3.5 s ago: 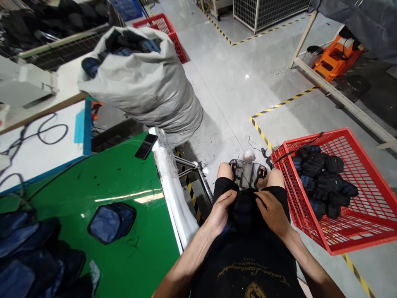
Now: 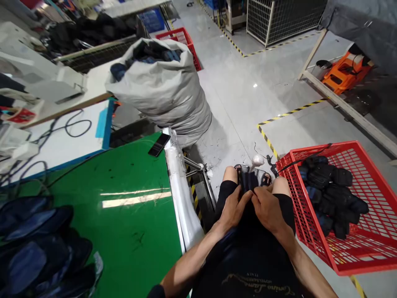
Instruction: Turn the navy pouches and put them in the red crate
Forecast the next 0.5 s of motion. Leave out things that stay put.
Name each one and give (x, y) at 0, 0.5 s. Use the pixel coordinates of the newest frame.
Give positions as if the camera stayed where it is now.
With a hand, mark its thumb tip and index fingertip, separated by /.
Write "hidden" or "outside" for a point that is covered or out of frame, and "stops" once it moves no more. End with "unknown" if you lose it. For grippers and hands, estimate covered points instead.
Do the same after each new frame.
navy fabric pouch: (247, 184) (266, 185)
left hand: (247, 192)/(245, 200) (268, 193)/(262, 199)
right hand: (255, 191)/(258, 201) (277, 194)/(281, 206)

